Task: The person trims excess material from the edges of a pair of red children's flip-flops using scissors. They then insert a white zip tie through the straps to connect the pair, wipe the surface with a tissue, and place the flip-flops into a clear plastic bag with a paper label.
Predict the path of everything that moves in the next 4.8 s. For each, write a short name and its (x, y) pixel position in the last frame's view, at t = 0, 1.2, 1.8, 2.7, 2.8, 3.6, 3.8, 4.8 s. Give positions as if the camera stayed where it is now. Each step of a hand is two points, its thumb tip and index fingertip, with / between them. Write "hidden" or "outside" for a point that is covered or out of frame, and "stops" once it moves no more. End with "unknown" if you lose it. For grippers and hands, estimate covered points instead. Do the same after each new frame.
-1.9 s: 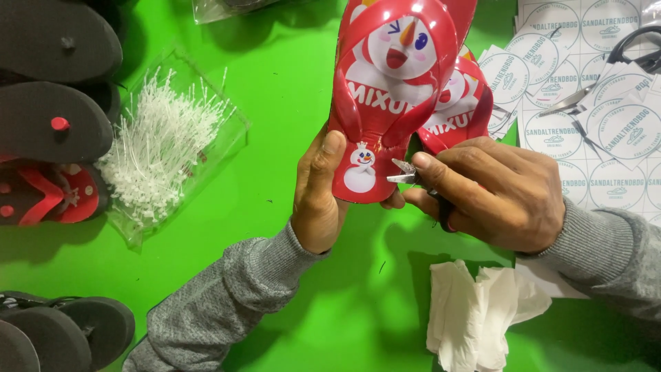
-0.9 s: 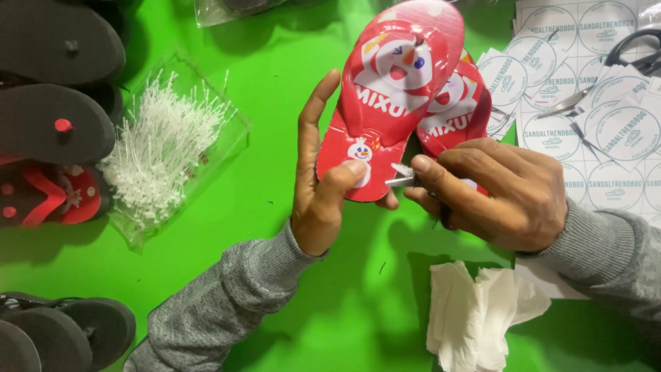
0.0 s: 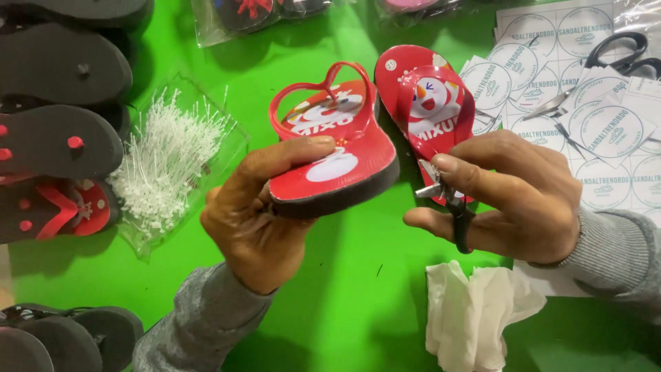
red snowman flip-flop: (330, 139) (377, 142) (372, 156) (367, 167) (371, 170) (371, 176) (369, 173) (324, 105)
black and pink scissors: (450, 202) (493, 190) (460, 188) (464, 206) (466, 209) (469, 215) (469, 217) (461, 174)
left hand: (319, 201)/(313, 152) (413, 166)/(368, 113) (420, 187)/(377, 136) (407, 192)/(375, 150) (409, 196)/(381, 156) (409, 204)/(379, 165) (405, 202)/(381, 161) (355, 166)/(369, 171)
right hand: (406, 219)/(441, 162) (411, 217)/(437, 132) (402, 231)/(436, 147) (407, 237)/(428, 159) (406, 245)/(427, 159) (415, 247)/(426, 165) (413, 260)/(422, 169) (418, 223)/(440, 110)

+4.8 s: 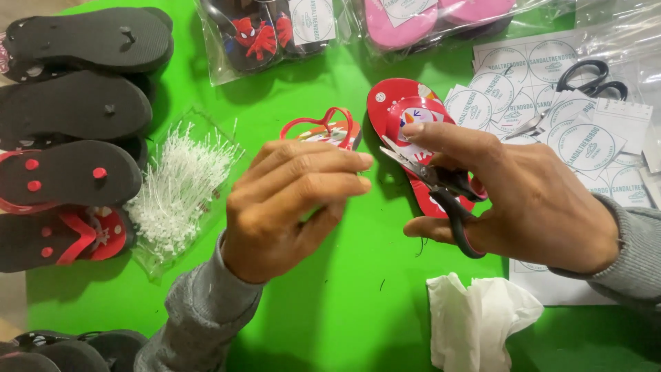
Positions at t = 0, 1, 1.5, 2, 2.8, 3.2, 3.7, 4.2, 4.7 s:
red snowman flip-flop: (322, 132) (294, 165) (294, 165) (294, 165) (294, 165) (294, 165) (265, 135) (273, 109) (256, 151)
red snowman flip-flop: (418, 145) (418, 145) (418, 145) (418, 145) (418, 145) (418, 145) (430, 56) (411, 64) (382, 94)
black and pink scissors: (439, 186) (421, 240) (399, 270) (392, 255) (369, 271) stops
left hand: (351, 183)/(363, 188) (329, 222)/(318, 207) outside outside (344, 260)/(348, 244) (299, 193)/(268, 155) (246, 110)/(222, 128) (277, 134)/(258, 134) (240, 123)/(218, 145)
right hand: (413, 236)/(423, 134) (422, 266)/(419, 227) (431, 289)/(408, 262) (394, 286)/(394, 248) (358, 192)/(348, 169) (404, 117)/(394, 87) (498, 56)/(498, 51) (497, 50)/(489, 57) (376, 74)/(391, 71)

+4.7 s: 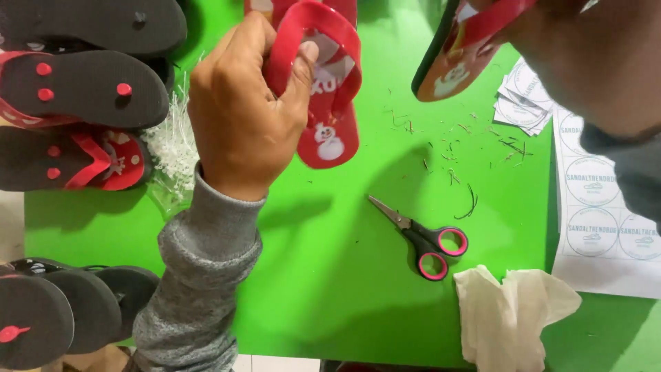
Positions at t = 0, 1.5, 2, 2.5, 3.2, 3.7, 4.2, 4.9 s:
red snowman flip-flop: (325, 77) (325, 96) (337, 96) stops
red snowman flip-flop: (470, 36) (403, 90) stops
white zip tie: hidden hidden hidden hidden (417, 95) (420, 90) (412, 87) (373, 84)
left hand: (311, 42)/(280, 66) (403, 173)/(391, 130) (319, 111)/(296, 61) (274, 115)/(261, 77) (343, 92)/(350, 68) (342, 97)/(350, 65) (338, 86)/(340, 84) (368, 90)/(367, 80)

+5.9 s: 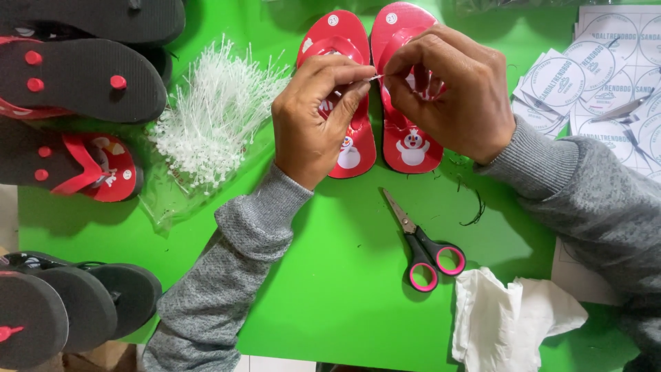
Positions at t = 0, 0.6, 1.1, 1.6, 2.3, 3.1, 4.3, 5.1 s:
red snowman flip-flop: (339, 95) (339, 95) (339, 95) (339, 95) (339, 95) (339, 95) (344, 87) (215, 176)
red snowman flip-flop: (409, 89) (409, 89) (409, 89) (409, 89) (409, 89) (409, 89) (400, 81) (245, 124)
white tissue: (509, 318) (509, 318) (509, 318) (509, 318) (509, 318) (509, 318) (498, 346) (327, 28)
white zip tie: (376, 76) (372, 78) (374, 83) (374, 86) (373, 88) (373, 80) hidden (209, 145)
left hand: (365, 80)/(370, 70) (365, 81)/(367, 68) (369, 85)/(368, 82) (370, 88)/(369, 78) (367, 90)/(368, 85) (357, 87)/(354, 89) (367, 48)/(358, 43) (147, 70)/(166, 66)
right hand: (396, 68)/(395, 77) (393, 71)/(393, 81) (390, 78)/(390, 85) (388, 79)/(389, 83) (386, 83)/(388, 85) (413, 40)/(418, 40) (520, 342)/(496, 326) (364, 17)/outside

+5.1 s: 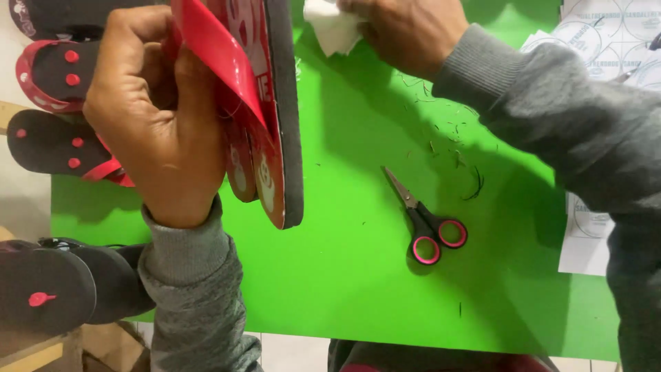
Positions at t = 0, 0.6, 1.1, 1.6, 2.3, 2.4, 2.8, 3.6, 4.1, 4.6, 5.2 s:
red snowman flip-flop: (238, 139) (282, 114) (301, 79) (312, 78) (312, 84) stops
red snowman flip-flop: (263, 93) (324, 79) (336, 45) (369, 72) stops
black and pink scissors: (420, 216) (420, 216) (420, 216) (420, 216) (420, 216) (420, 216) (407, 225) (272, 87) (268, 74) (351, 182) (326, 190)
white tissue: (334, 25) (348, 221) (413, 33) (450, 187) (466, 35) (461, 47) (452, 77) (366, 213) (350, 231) (483, 149) (459, 150)
white zip tie: (233, 109) (295, 92) hidden hidden (344, 92) stops
left hand: (187, 34)/(198, 39) (276, 46)/(273, 53) (294, 21)/(292, 26) (346, 45)/(331, 44) (403, 195)/(408, 196) (401, 198)/(402, 204) (367, 197)/(369, 197) (261, 117)/(264, 114) (262, 108)/(264, 103) (315, 179)/(318, 180) (292, 182)/(293, 182)
right hand: (367, 13)/outside (380, 216)/(353, 212) (448, 27)/(422, 12) (481, 169)/(451, 167) (474, 44)/(476, 24) (468, 58)/(468, 39) (468, 80)/(459, 62) (403, 218)/(379, 210) (383, 247)/(358, 242) (515, 173)/(495, 152) (487, 183)/(452, 158)

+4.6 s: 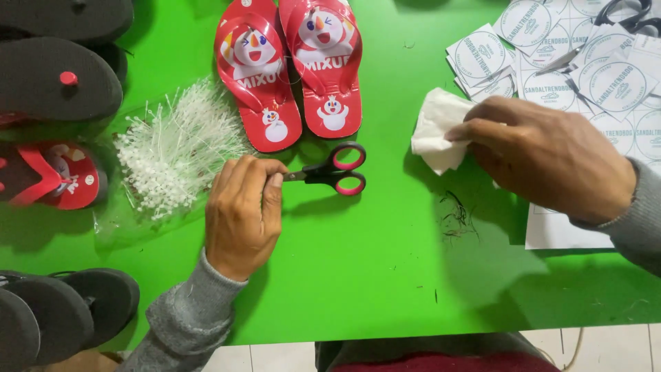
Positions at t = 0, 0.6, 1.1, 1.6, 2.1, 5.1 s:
black and pink scissors: (315, 175) (291, 185) (291, 182) (290, 181) (293, 176) (293, 176)
white tissue: (442, 129) (415, 131) (538, 337) (401, 236) hidden (491, 241)
left hand: (275, 175)/(279, 175) (253, 181)/(254, 180) (252, 176)/(252, 174) (254, 175)/(253, 173) (268, 161)/(252, 158) (283, 67)/(269, 42)
right hand: (478, 152)/(456, 131) (451, 164)/(415, 141) outside/(540, 356) (451, 256)/(407, 250) outside/(556, 363) unknown

